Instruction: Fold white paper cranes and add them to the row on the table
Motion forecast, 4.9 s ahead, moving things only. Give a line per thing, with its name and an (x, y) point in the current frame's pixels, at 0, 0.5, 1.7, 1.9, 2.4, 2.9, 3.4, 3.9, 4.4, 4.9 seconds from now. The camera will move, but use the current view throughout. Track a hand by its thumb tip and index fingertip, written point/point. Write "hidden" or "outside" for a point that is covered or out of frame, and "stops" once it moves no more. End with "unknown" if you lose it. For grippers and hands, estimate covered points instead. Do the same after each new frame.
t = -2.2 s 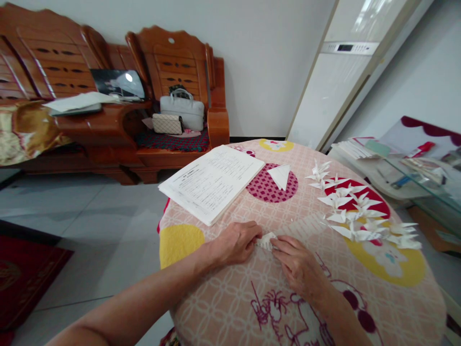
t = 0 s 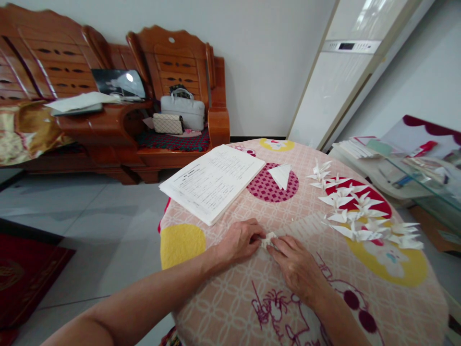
partly folded white paper crane: (269, 240) (266, 241) (281, 217) (277, 220) (277, 221) (278, 220) (277, 216) (276, 223) (278, 226) (281, 231)
left hand: (258, 242)/(266, 240) (251, 235)/(263, 235) (285, 216)/(281, 217) (283, 216)/(278, 220) (283, 215)/(278, 221) (282, 213)/(275, 219) (282, 210)/(272, 217) (282, 215)/(275, 220) (283, 218)/(280, 219) (279, 222)/(292, 222)
right hand: (277, 259)/(265, 248) (285, 258)/(269, 253) (286, 215)/(282, 224) (283, 216)/(280, 228) (284, 215)/(281, 228) (280, 220)/(278, 231) (278, 222)/(275, 231) (279, 222)/(274, 230) (282, 220)/(279, 230) (286, 220)/(281, 227)

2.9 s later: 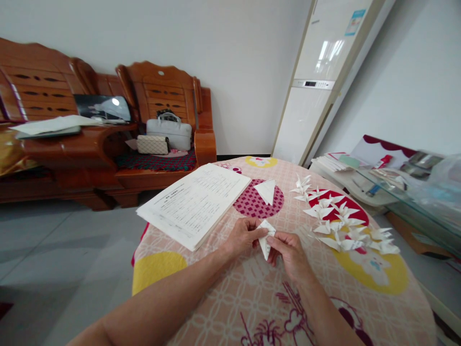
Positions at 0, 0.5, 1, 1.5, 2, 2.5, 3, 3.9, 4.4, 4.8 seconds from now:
partly folded white paper crane: (265, 237) (264, 233) (263, 241) (265, 244) (269, 249) (272, 250) (270, 242) (271, 252) stops
left hand: (269, 230)/(263, 237) (268, 226)/(259, 234) (269, 231)/(262, 238) (270, 235)/(267, 236) (266, 239)/(278, 238) (265, 246)/(278, 248) (264, 227)/(265, 236) (268, 241)/(263, 246) stops
right hand: (267, 237)/(266, 250) (265, 239)/(263, 250) (266, 240)/(262, 249) (269, 237)/(267, 248) (273, 236)/(269, 244) (275, 236)/(270, 243) (275, 234)/(269, 240) (270, 234)/(266, 246) (271, 235)/(268, 248) (269, 238)/(269, 248)

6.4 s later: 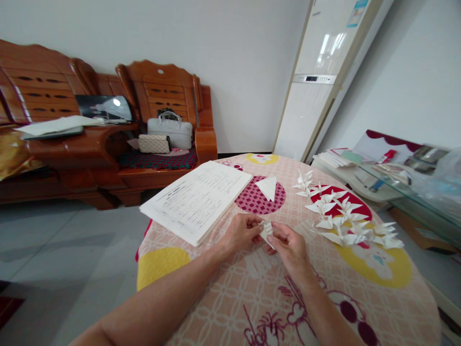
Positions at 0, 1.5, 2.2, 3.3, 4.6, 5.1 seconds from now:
partly folded white paper crane: (267, 233) (270, 234) (267, 237) (268, 247) (270, 252) (267, 250)
left hand: (266, 227)/(268, 226) (265, 228)/(265, 235) (266, 227)/(267, 238) (260, 251)/(266, 235) (263, 249)/(267, 247) (259, 247)/(265, 243)
right hand: (268, 234)/(268, 223) (273, 236)/(265, 227) (269, 237)/(266, 225) (276, 245)/(274, 226) (276, 250)/(272, 257) (273, 251)/(270, 255)

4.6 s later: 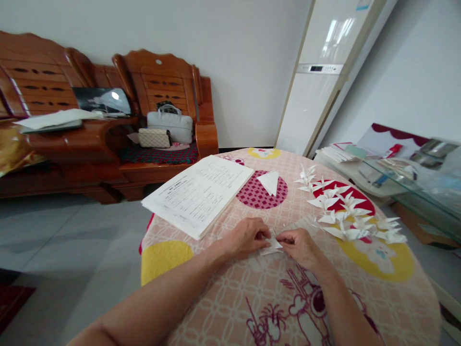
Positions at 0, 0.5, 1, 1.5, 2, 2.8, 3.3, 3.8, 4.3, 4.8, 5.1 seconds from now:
partly folded white paper crane: (272, 246) (268, 243) (266, 243) (266, 246) (266, 239) (261, 241) (261, 238) (259, 239) stops
left hand: (264, 243)/(269, 241) (261, 241)/(267, 237) (259, 235)/(266, 235) (268, 236)/(266, 225) (258, 232)/(265, 226) (270, 226)/(265, 229) (270, 219)/(256, 235) (253, 236)/(272, 229) (250, 232)/(259, 242) (249, 233)/(255, 239) (249, 231)/(257, 236)
right hand: (278, 244)/(274, 251) (275, 245)/(271, 249) (270, 242)/(270, 246) (269, 239)/(267, 240) (277, 242)/(272, 244) (262, 248)/(259, 250) (262, 245)/(259, 249) (261, 245)/(257, 247) (262, 246)/(256, 246) (264, 245)/(260, 249) (264, 244)/(264, 251)

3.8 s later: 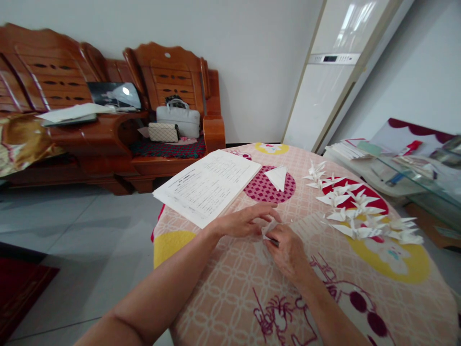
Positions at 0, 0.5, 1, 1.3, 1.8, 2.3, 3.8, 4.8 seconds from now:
partly folded white paper crane: (267, 233) (265, 234) (265, 236) (266, 236) (268, 234) (272, 234) (268, 233) (272, 241)
left hand: (261, 230)/(281, 223) (258, 226)/(266, 235) (256, 226)/(263, 233) (256, 225)/(264, 230) (261, 226)/(265, 229) (265, 223)/(271, 218) (258, 221)/(273, 227) (267, 245)/(275, 238)
right hand: (268, 239)/(264, 241) (269, 240)/(263, 239) (271, 239)/(267, 243) (271, 238)/(271, 245) (272, 237)/(272, 243) (283, 232)/(280, 229) (276, 229)/(269, 231) (285, 242)/(283, 246)

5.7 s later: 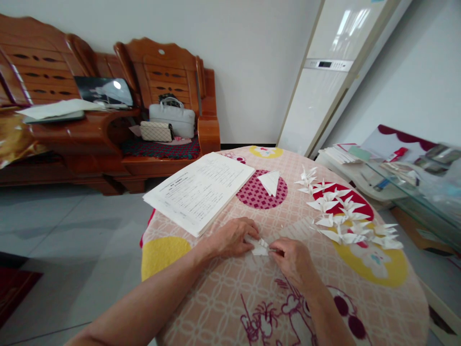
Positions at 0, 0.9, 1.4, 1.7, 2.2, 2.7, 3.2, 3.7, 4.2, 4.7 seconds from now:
left hand: (251, 247)/(262, 243) (250, 238)/(260, 240) (252, 242)/(255, 244) (253, 246)/(253, 247) (251, 241)/(248, 244) (256, 246)/(265, 249) (254, 256)/(267, 255) (255, 259)/(269, 255) stops
right hand: (273, 251)/(270, 255) (268, 253)/(261, 257) (267, 253)/(258, 252) (267, 252)/(257, 250) (270, 251)/(262, 257) (273, 251)/(265, 255) (281, 251)/(275, 253) (278, 252)/(277, 256) (278, 253)/(278, 257) (276, 251)/(270, 259)

